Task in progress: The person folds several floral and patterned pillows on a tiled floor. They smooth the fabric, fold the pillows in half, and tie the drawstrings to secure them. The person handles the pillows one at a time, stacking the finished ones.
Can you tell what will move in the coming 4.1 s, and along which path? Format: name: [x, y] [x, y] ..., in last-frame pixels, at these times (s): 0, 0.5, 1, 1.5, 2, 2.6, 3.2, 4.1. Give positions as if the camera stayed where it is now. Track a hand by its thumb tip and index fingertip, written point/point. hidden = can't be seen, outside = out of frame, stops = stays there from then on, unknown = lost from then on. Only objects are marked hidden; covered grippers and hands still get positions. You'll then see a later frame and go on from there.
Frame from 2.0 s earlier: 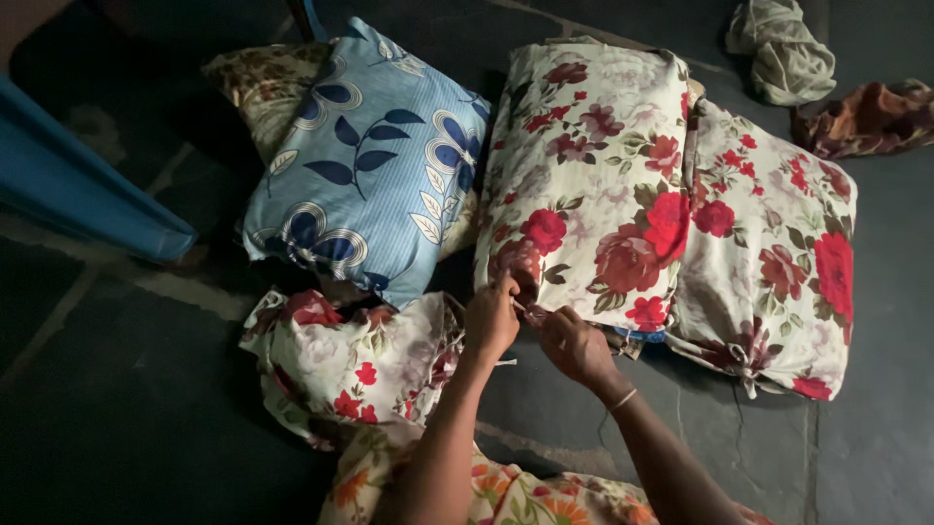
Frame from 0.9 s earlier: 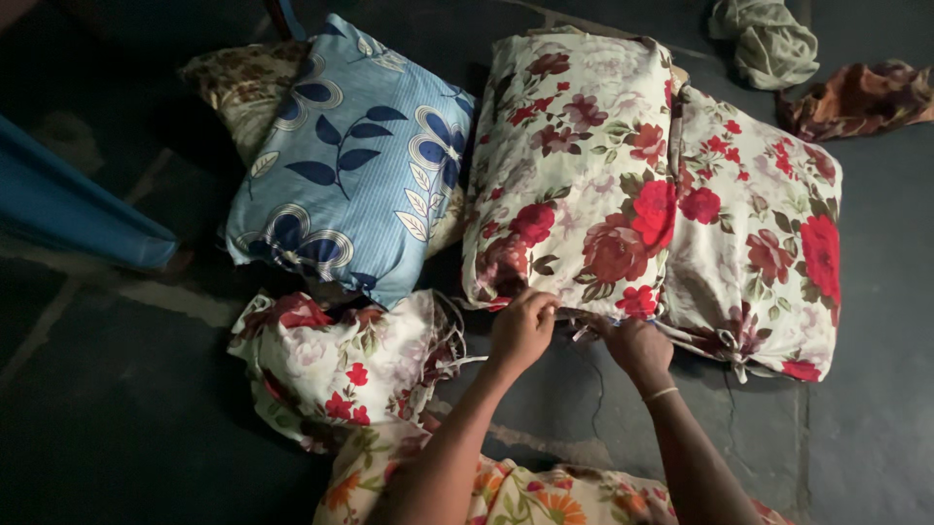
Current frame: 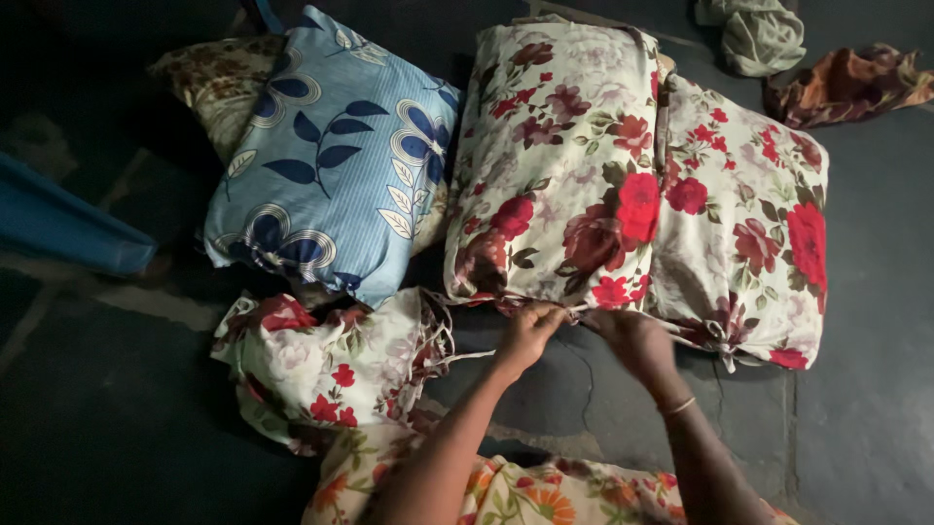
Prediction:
left hand: [560, 311]/[565, 323] [588, 322]/[596, 333] [594, 328]/[600, 340] [576, 310]/[573, 313] [565, 309]/[559, 318] [571, 323]/[565, 321] [565, 331]/[566, 322] [562, 314]/[567, 304]
right hand: [594, 318]/[608, 325] [626, 301]/[617, 312] [615, 299]/[614, 300] [584, 320]/[581, 312] [575, 334]/[577, 328] [580, 360]/[574, 358] [584, 328]/[568, 319] [579, 300]/[574, 306]

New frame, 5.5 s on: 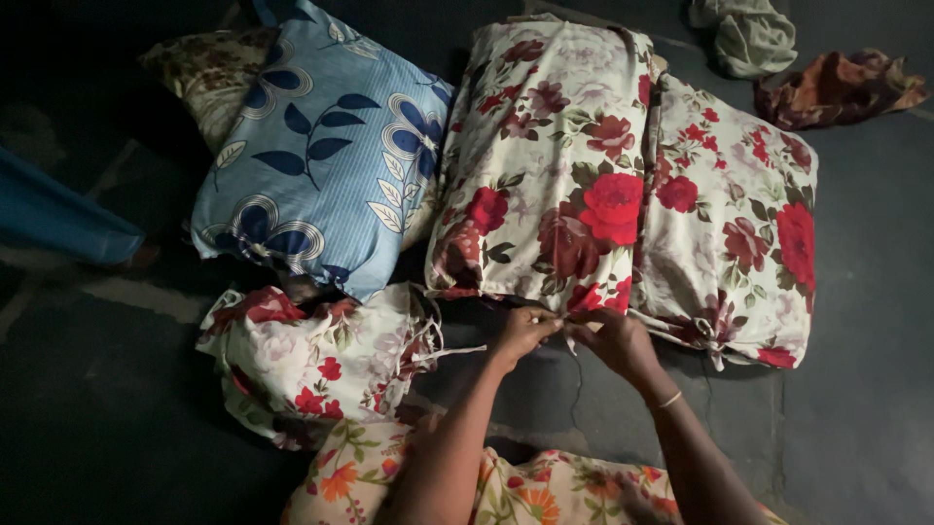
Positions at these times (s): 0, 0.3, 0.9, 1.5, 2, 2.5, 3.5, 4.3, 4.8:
left hand: [559, 323]/[561, 323] [556, 323]/[557, 320] [539, 313]/[536, 312] [544, 315]/[537, 313] [555, 318]/[560, 313] [556, 323]/[556, 318] [549, 319]/[549, 325] [552, 317]/[557, 316] [553, 325]/[559, 319]
right hand: [571, 331]/[583, 324] [561, 333]/[568, 330] [579, 320]/[579, 315] [584, 324]/[586, 318] [560, 333]/[565, 332] [568, 311]/[563, 305] [558, 320]/[554, 307] [566, 324]/[567, 307] [567, 323]/[569, 318]

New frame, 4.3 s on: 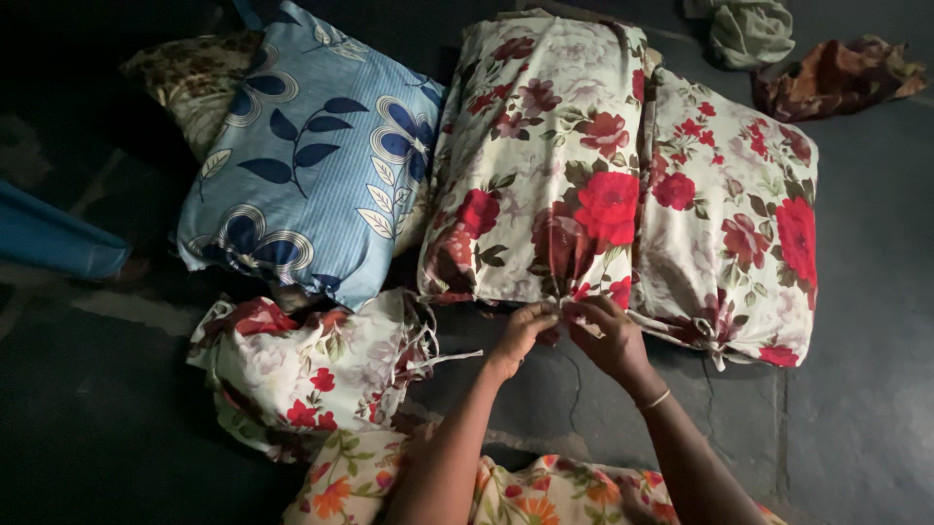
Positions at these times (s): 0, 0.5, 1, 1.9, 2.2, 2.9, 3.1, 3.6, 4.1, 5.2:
white pillow with red floral cover: [537, 160] [539, 160] [541, 158] [545, 161] [543, 158] [547, 177] [547, 177] [557, 170] [645, 183] [665, 263]
left hand: [555, 317]/[561, 316] [556, 325]/[562, 319] [556, 325]/[558, 313] [554, 324]/[554, 320] [544, 324]/[544, 318] [521, 257]/[517, 247] [475, 183]/[443, 157] [509, 233]/[451, 209] [560, 189]/[527, 167] [488, 281]/[481, 266]
right hand: [570, 326]/[570, 308] [571, 324]/[573, 319] [566, 321]/[569, 316] [575, 324]/[584, 323] [590, 320]/[599, 319] [596, 230]/[604, 225] [578, 181]/[610, 150] [593, 201]/[646, 200] [736, 97]/[755, 77] [634, 217]/[667, 197]

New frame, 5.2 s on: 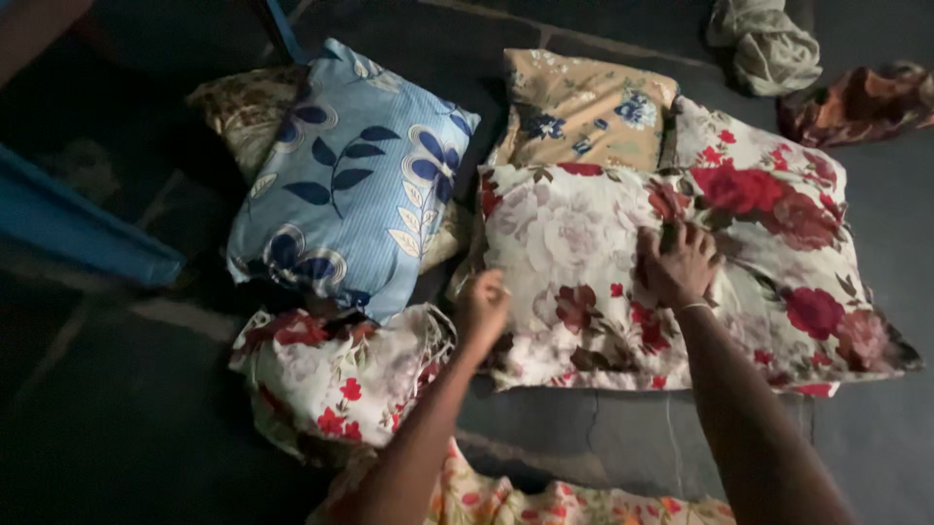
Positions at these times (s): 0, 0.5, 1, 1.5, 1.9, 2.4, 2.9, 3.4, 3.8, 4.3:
white pillow with red floral cover: [679, 277] [679, 281] [674, 268] [676, 276] [677, 273] [678, 274] [667, 279] [661, 271] [656, 270] [661, 276]
left hand: [503, 293]/[498, 278] [473, 189]/[471, 197] [470, 129]/[472, 132] [542, 113]/[510, 83] [570, 220]/[538, 184] [592, 310]/[536, 233] [584, 312]/[534, 238] stops
right hand: [647, 232]/[680, 212] [656, 232]/[681, 212] [653, 228]/[676, 208] [651, 231]/[675, 210] [644, 232]/[668, 211] [625, 217]/[656, 190] [627, 260]/[646, 226] [609, 263]/[648, 222] [695, 290]/[728, 274] [623, 259]/[646, 220]

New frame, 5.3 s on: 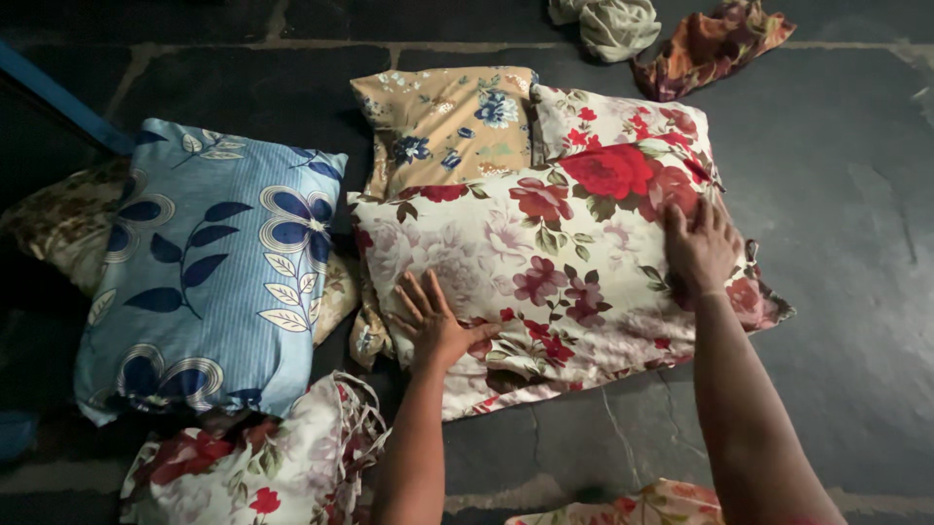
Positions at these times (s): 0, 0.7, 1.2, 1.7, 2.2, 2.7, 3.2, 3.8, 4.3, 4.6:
left hand: [500, 332]/[423, 271] [501, 334]/[423, 273] [497, 332]/[421, 271] [495, 334]/[419, 273] [527, 463]/[526, 419] [418, 369]/[400, 356] [439, 388]/[411, 376] [397, 397]/[381, 377] [407, 367]/[401, 367] [390, 365]/[381, 355]
right hand: [672, 212]/[705, 199] [564, 253]/[604, 210] [631, 295]/[667, 260] [602, 259]/[641, 230] [596, 266]/[633, 235] stops

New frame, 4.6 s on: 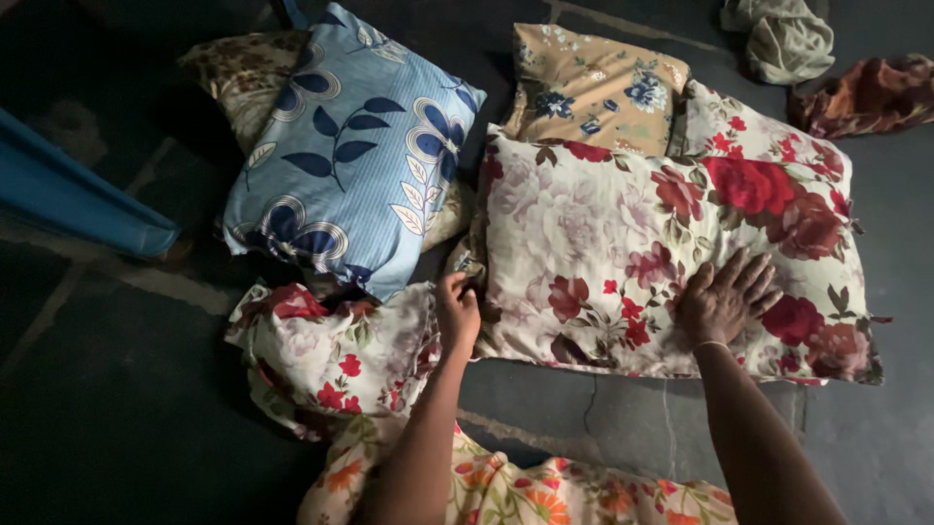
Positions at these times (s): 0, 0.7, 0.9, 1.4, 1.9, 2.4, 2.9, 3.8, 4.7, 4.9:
white pillow with red floral cover: [671, 258] [673, 272] [668, 270] [665, 269] [660, 269] [658, 276] [730, 254] [597, 219] [602, 224] [601, 230]
left hand: [472, 292]/[467, 281] [520, 309]/[490, 292] [525, 310]/[503, 302] [513, 312]/[481, 297] [527, 308]/[507, 301] [533, 312]/[531, 303] [518, 308]/[539, 307] [528, 318]/[490, 288] [523, 331]/[490, 285] [519, 329]/[494, 288]
right hand: [706, 265]/[746, 249] [628, 247]/[664, 225] [523, 255]/[540, 215] [691, 223]/[724, 196] [812, 330]/[840, 339] [725, 317]/[715, 308] outside [599, 245]/[642, 216] [655, 207]/[680, 217] [655, 195]/[663, 211]

